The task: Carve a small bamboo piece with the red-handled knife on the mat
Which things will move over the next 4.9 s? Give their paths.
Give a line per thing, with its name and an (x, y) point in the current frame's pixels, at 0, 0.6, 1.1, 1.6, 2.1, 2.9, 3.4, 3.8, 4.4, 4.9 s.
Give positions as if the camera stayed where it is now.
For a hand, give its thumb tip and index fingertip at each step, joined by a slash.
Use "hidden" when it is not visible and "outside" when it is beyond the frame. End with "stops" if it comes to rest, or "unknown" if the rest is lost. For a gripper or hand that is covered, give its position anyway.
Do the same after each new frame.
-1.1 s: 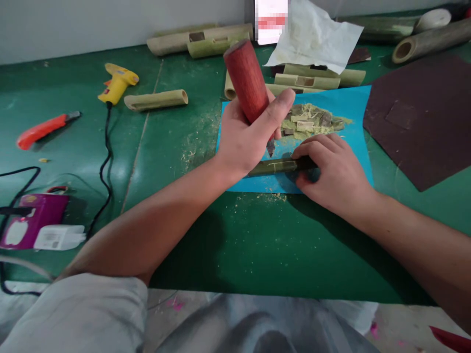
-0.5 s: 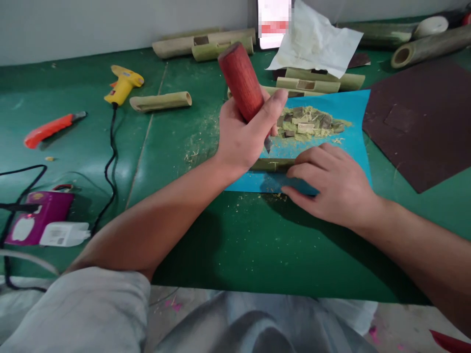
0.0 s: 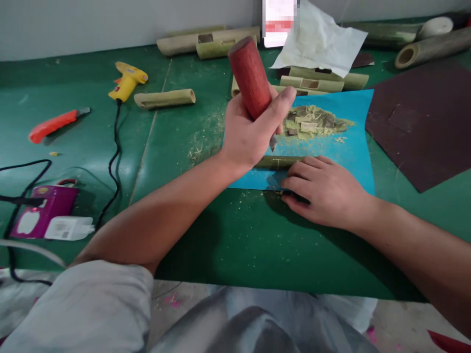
red-handled carving knife: (255, 89) (258, 92) (267, 104) (273, 120) (267, 115) (267, 109) (262, 107) (257, 105) (267, 114) (275, 126)
small dark green bamboo piece: (283, 163) (284, 160) (293, 162) (287, 169) (283, 169) (280, 169) (284, 172) (278, 169) (279, 169) (280, 174)
left hand: (314, 85)/(278, 118) (315, 90)/(279, 121) (310, 100)/(281, 131) (317, 117)/(285, 143) (302, 115)/(281, 138) (306, 104)/(282, 137) unknown
right hand: (283, 191)/(285, 190) (294, 170)/(294, 155) (301, 169)/(300, 162) (292, 175)/(297, 173) (285, 176)/(292, 175) (283, 178)/(289, 174) (284, 177)/(286, 173) (282, 179)/(287, 178) (282, 177)/(286, 176) (279, 179)/(283, 176)

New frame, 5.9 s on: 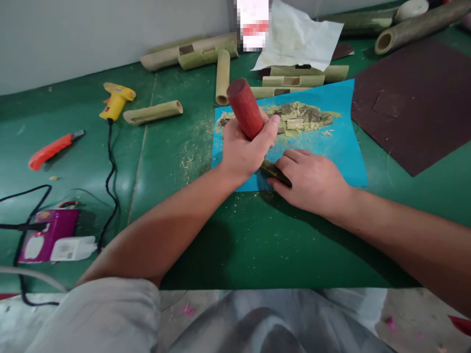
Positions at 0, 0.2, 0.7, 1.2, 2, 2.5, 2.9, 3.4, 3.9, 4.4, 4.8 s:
red-handled carving knife: (249, 117) (255, 113) (248, 108) (252, 111) (246, 113) (256, 123) (245, 109) (189, 68) (222, 76) (237, 95) (247, 131)
small dark green bamboo piece: (269, 169) (271, 169) (269, 168) (269, 169) (269, 169) (269, 172) (270, 171) (267, 157) (266, 162) (267, 166) (268, 171)
left hand: (283, 109)/(265, 137) (285, 114)/(264, 141) (278, 113)/(257, 140) (282, 112)/(263, 138) (281, 109)/(263, 138) (290, 121)/(263, 147) (279, 104)/(259, 139) (240, 51)/(239, 109) (282, 71)/(261, 120) (288, 93)/(268, 126) (296, 143)/(278, 147)
right hand: (273, 176)/(276, 174) (274, 176)/(277, 173) (271, 176)/(277, 174) (272, 176)/(276, 173) (272, 177)/(277, 175) (270, 180)/(276, 179) (272, 180)/(278, 179) (281, 161)/(277, 154) (279, 165)/(275, 154) (279, 169)/(271, 162) (280, 171)/(274, 167)

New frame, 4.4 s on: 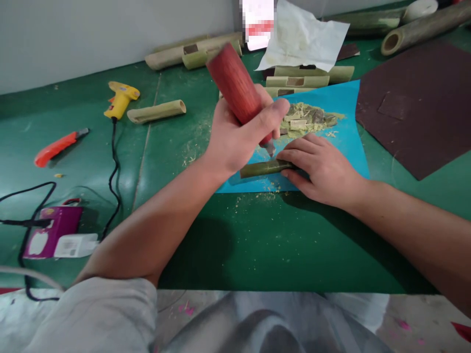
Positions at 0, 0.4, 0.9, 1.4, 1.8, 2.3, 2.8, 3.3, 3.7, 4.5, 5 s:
red-handled carving knife: (241, 96) (251, 132) (257, 150) (247, 161) (244, 163) (244, 164) (245, 164) (226, 165) (241, 166) (236, 165) (240, 164)
small dark green bamboo piece: (269, 168) (270, 172) (284, 171) (278, 168) (278, 168) (281, 167) (280, 167) (271, 172) (280, 169) stops
left hand: (293, 95)/(271, 127) (300, 146)/(281, 149) (304, 163)/(289, 161) (285, 160)/(282, 166) (285, 163)/(283, 166) (286, 163)/(283, 165) (286, 158)/(281, 168) (266, 150)/(267, 164) (283, 162)/(281, 167) (276, 156)/(277, 167) (280, 159)/(280, 166)
right hand: (282, 170)/(274, 163) (283, 173)/(277, 168) (282, 171)/(287, 170) (280, 171)/(281, 167) stops

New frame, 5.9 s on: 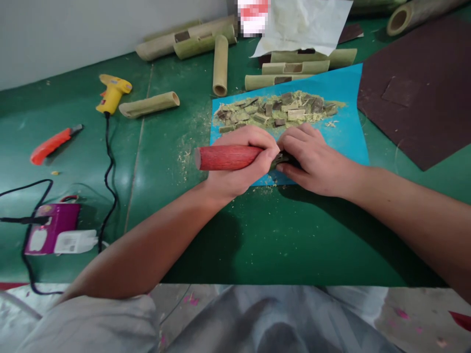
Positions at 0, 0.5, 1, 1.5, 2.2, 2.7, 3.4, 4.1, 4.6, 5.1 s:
red-handled carving knife: (235, 158) (224, 157) (233, 159) (234, 161) (212, 160) (228, 162) (222, 164) (209, 162) (207, 157) (209, 156)
small dark green bamboo piece: (275, 163) (269, 164) (276, 162) (276, 161) (265, 164) (272, 163) (270, 165) (266, 166) stops
left hand: (277, 150)/(276, 160) (267, 145)/(267, 158) (276, 153)/(275, 160) (276, 153)/(274, 162) (254, 148)/(254, 163) (271, 153)/(271, 161) (265, 151)/(265, 163) (254, 150)/(255, 164) (252, 148)/(254, 165) (253, 144)/(256, 163)

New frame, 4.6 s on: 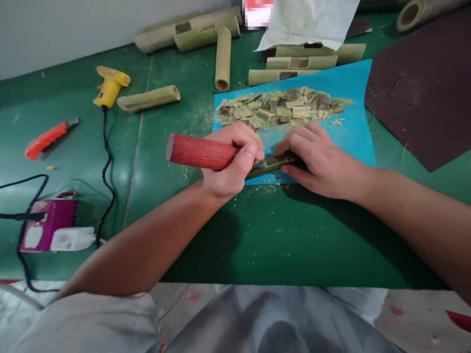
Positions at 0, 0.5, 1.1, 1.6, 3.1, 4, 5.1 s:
red-handled carving knife: (210, 154) (212, 153) (211, 148) (211, 147) (216, 133) (217, 131) (220, 133)
left hand: (258, 145)/(258, 163) (259, 141)/(260, 161) (261, 139)/(259, 160) (259, 140)/(259, 161) (251, 121)/(258, 151) (253, 121)/(257, 147) (260, 124)/(261, 152)

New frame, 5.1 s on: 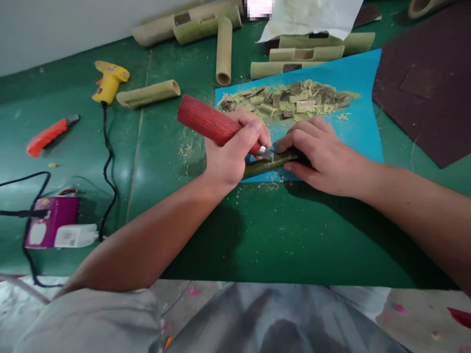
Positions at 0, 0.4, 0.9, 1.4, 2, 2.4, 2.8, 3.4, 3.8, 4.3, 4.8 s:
red-handled carving knife: (222, 128) (218, 142) (214, 145) (214, 148) (237, 154) (238, 162) (220, 159) (239, 156) (239, 161) (215, 154) (240, 155)
small dark green bamboo piece: (269, 163) (270, 163) (270, 163) (270, 164) (287, 157) (288, 157) (274, 162) (290, 155) (289, 155) (272, 162) (294, 155)
left hand: (264, 118)/(264, 148) (265, 131)/(269, 156) (264, 135)/(266, 156) (269, 143)/(263, 161) (291, 156)/(284, 161) (285, 158)/(284, 165) (276, 153)/(267, 163) (293, 159)/(284, 159) (286, 157)/(285, 163) (270, 152)/(259, 163) (293, 156)/(287, 157)

